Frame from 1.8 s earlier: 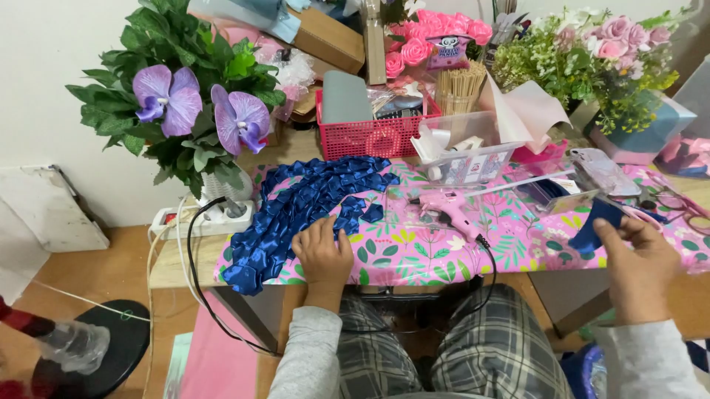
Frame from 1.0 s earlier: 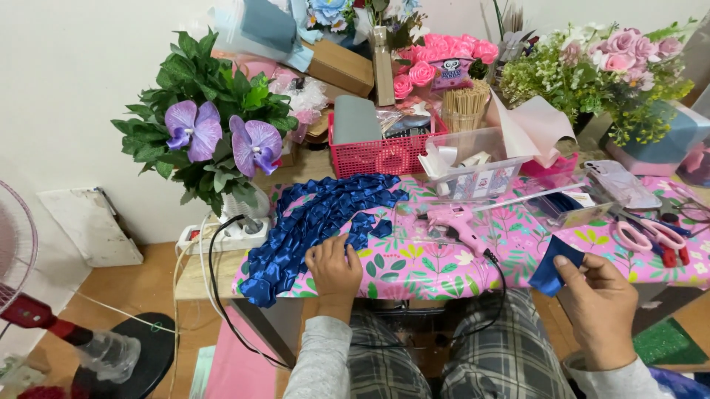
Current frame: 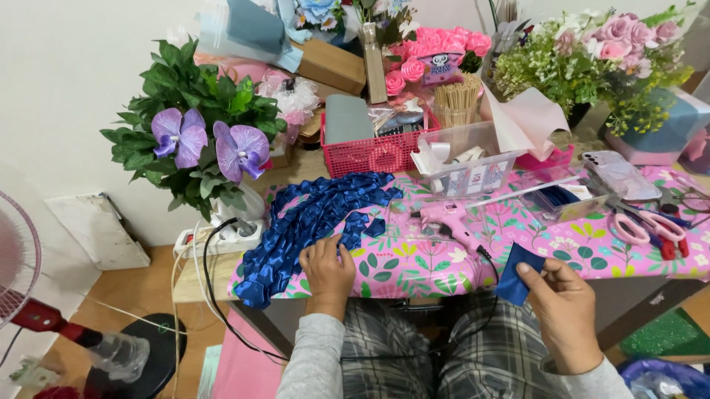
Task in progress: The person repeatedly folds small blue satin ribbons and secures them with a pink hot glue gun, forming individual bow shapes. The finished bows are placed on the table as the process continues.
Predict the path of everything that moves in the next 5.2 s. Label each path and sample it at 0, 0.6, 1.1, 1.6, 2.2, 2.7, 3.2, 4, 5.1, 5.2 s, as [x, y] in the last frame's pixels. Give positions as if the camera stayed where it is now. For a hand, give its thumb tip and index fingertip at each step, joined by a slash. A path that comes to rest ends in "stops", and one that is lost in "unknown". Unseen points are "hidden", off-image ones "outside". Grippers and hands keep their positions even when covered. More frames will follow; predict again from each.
blue satin ribbon piece: [518, 274] [502, 279] [481, 296] [474, 300] [467, 320] [439, 315] [410, 308] [430, 316] [432, 328] [431, 328]
pink hot glue gun: [449, 219] [449, 219] [449, 219] [449, 219] [449, 219] [449, 219] [440, 226] [491, 312] [479, 321] [481, 320]
left hand: [341, 246]/[340, 237] [339, 247]/[339, 236] [337, 251]/[336, 241] [338, 253]/[337, 243] [391, 287]/[387, 272] [427, 308]/[425, 319] [397, 301]/[400, 312] [417, 303]/[416, 319] [426, 309]/[430, 309] [426, 309]/[429, 308]
right hand: [526, 267]/[543, 266] [508, 271]/[520, 271] [488, 287]/[499, 284] [478, 286]/[482, 287] [469, 304]/[469, 303] [462, 278]/[463, 260] [448, 248]/[467, 243] [488, 358]/[476, 346] [467, 347]/[474, 337] [468, 347]/[481, 346]

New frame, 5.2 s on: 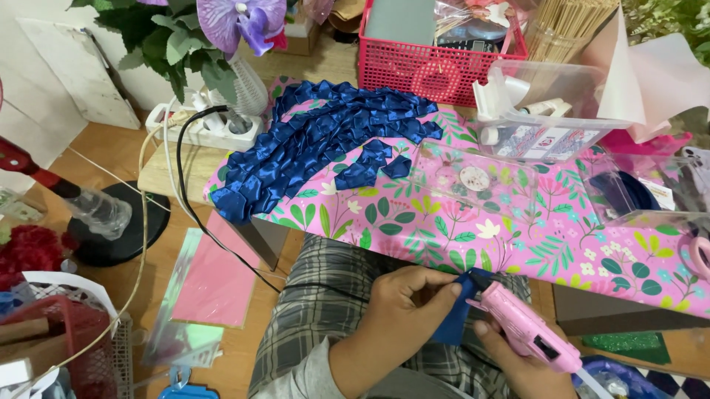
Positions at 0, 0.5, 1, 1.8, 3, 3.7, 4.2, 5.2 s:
blue satin ribbon piece: [456, 310] [457, 308] [456, 304] [456, 302] [446, 282] [447, 283] [444, 281] [441, 280]
pink hot glue gun: [525, 324] [523, 324] [538, 328] [535, 327] [485, 356] [478, 353] [486, 354] [497, 349]
left hand: [457, 288]/[460, 286] [459, 289]/[459, 289] [452, 282]/[456, 282] [453, 281]/[456, 281] [433, 270]/[434, 263] [434, 273]/[436, 265] [434, 271]/[435, 264] [429, 271]/[429, 262]
right hand: [478, 327]/[492, 330] [480, 325]/[489, 302] [490, 325]/[508, 334] [492, 322]/[499, 299] [447, 349]/[458, 362] [449, 349]/[462, 362] [454, 348]/[479, 369] [463, 343]/[481, 361]

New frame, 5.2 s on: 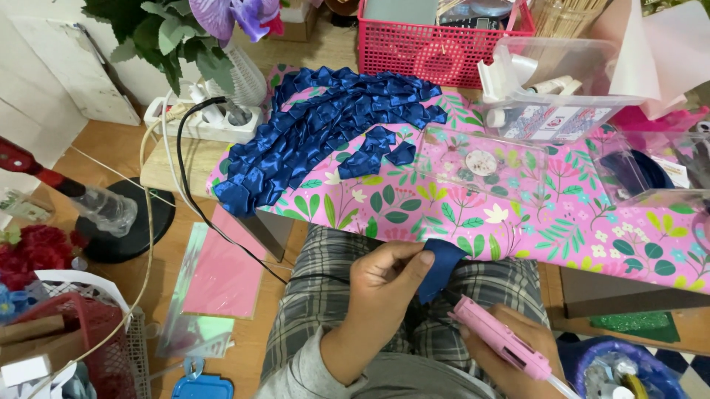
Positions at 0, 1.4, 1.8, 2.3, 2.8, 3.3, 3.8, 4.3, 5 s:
blue satin ribbon piece: [439, 268] [417, 257] [411, 258] [434, 272] [465, 292] [459, 291] [458, 290] [458, 289] [470, 303]
pink hot glue gun: [497, 336] [501, 305] [523, 170] [505, 170] stops
left hand: [427, 259]/[427, 250] [400, 245]/[403, 236] [397, 245]/[399, 240] [420, 253]/[422, 250] [455, 269]/[461, 271] [455, 276]/[460, 263] [457, 281]/[461, 263] [455, 280]/[455, 263] [467, 292]/[469, 283]
right hand: [463, 330]/[482, 348] [485, 331]/[507, 301] [528, 195]/[544, 186] [514, 202]/[514, 192] [489, 277]/[492, 259] [479, 279]/[475, 268] [476, 283]/[468, 266] [506, 279]/[507, 265] [484, 288]/[487, 262]

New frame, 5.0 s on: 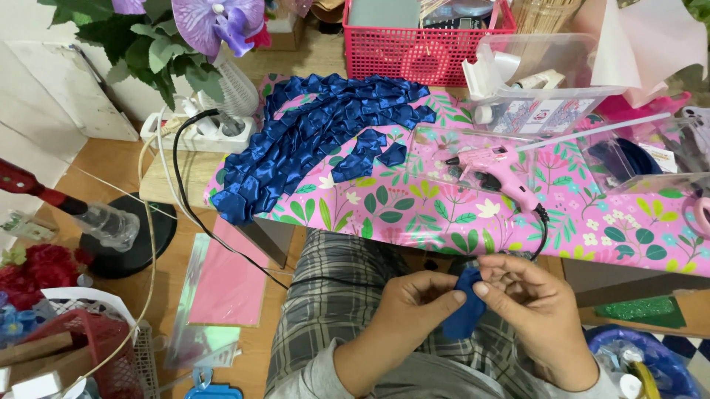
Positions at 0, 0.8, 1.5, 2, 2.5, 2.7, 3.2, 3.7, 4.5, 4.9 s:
left hand: [462, 293]/[464, 284] [457, 289]/[465, 283] [454, 288]/[462, 280] [458, 294]/[467, 283] [468, 305]/[470, 289] [466, 301]/[471, 294] [467, 302]/[469, 295] [451, 286]/[456, 282] [451, 288]/[449, 284] [457, 293]/[457, 285]
right hand: [480, 287]/[481, 262] [482, 289]/[470, 276] [485, 288]/[466, 276] [499, 296]/[495, 258] [477, 294]/[477, 290] [474, 302]/[473, 296] [478, 292]/[473, 293] [508, 274]/[484, 259] [469, 309]/[453, 300] [466, 303]/[465, 308]

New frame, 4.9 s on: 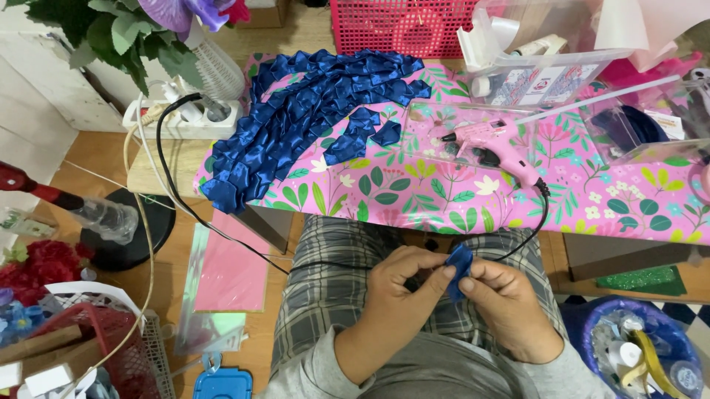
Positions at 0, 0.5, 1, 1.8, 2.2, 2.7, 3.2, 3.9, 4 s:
blue satin ribbon piece: [458, 270] [457, 275] [454, 262] [457, 256] [461, 256] [460, 253] [467, 258] [454, 251] [443, 234]
left hand: [452, 271]/[452, 263] [442, 260]/[446, 259] [431, 250]/[438, 261] [438, 257]/[440, 275] [445, 262]/[451, 258] [440, 259]/[443, 253] [448, 264]/[450, 256] [434, 253]/[438, 247] [424, 241]/[428, 229]
right hand: [463, 281]/[462, 286] [484, 277]/[461, 270] [487, 283]/[455, 260] [478, 274]/[461, 267] [476, 266]/[463, 267] [500, 265]/[471, 235] [479, 266]/[479, 275] [499, 260]/[479, 240] [517, 252]/[500, 230]

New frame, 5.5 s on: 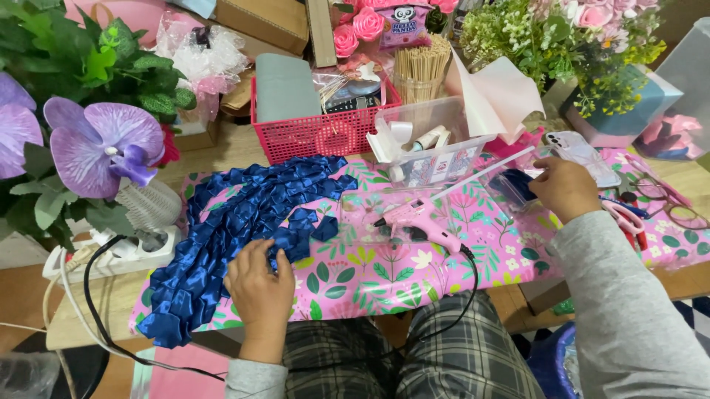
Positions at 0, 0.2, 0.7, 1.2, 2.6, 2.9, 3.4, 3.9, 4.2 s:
blue satin ribbon piece: [282, 249] [290, 249] [290, 249] [276, 251] [268, 258] stops
blue satin ribbon piece: hidden [524, 180] [552, 201] [531, 269] [482, 310] [462, 330] [398, 362] [376, 350] [374, 345]
left hand: [279, 255]/[272, 243] [270, 255]/[266, 237] [273, 258]/[271, 239] [279, 256]/[283, 244] [331, 270]/[306, 255] [388, 346]/[380, 316] [391, 343]/[371, 372] [363, 335]/[365, 341] [362, 334]/[369, 333]
right hand: [540, 185]/[535, 166] [534, 177]/[542, 162] [562, 203]/[574, 194] [542, 269]/[554, 267] [484, 313]/[489, 303] [466, 331]/[467, 323] [426, 319]/[421, 295] [416, 237]/[433, 224] [432, 246]/[451, 232]

